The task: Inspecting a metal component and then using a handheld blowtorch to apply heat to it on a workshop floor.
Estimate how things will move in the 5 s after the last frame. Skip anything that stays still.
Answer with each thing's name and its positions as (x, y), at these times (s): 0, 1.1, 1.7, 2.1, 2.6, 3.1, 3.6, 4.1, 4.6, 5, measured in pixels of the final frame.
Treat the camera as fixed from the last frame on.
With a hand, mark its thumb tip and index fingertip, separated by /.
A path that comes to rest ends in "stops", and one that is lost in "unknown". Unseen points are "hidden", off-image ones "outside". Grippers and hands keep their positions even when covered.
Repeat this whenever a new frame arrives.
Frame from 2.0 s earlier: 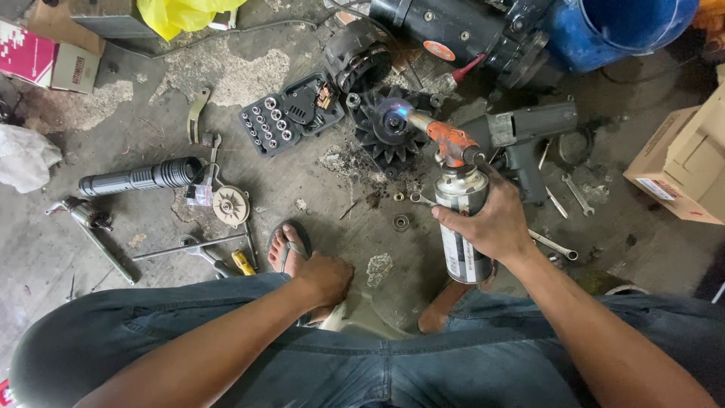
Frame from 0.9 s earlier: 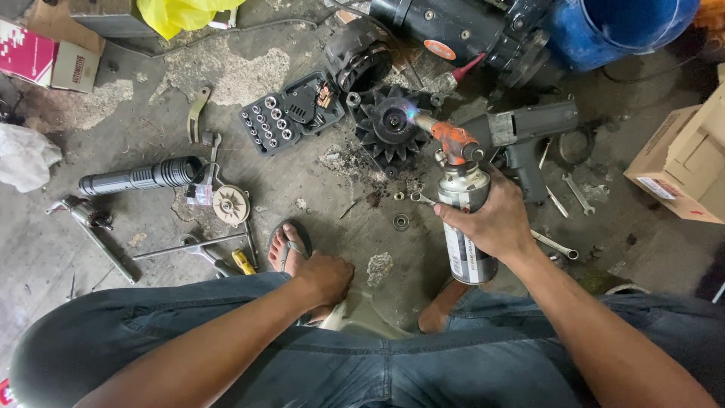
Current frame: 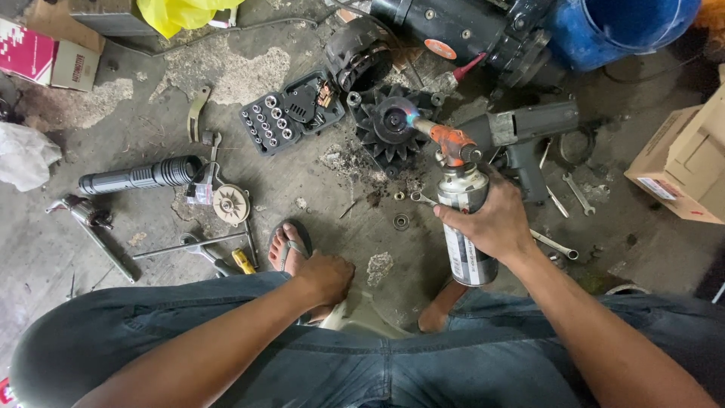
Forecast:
right hand: (429, 213)/(450, 187) (429, 215)/(448, 192) (428, 215)/(451, 196) (427, 218)/(448, 195) (427, 221)/(446, 199) (426, 224)/(440, 204) (428, 225)/(441, 200) (429, 224)/(443, 190) stops

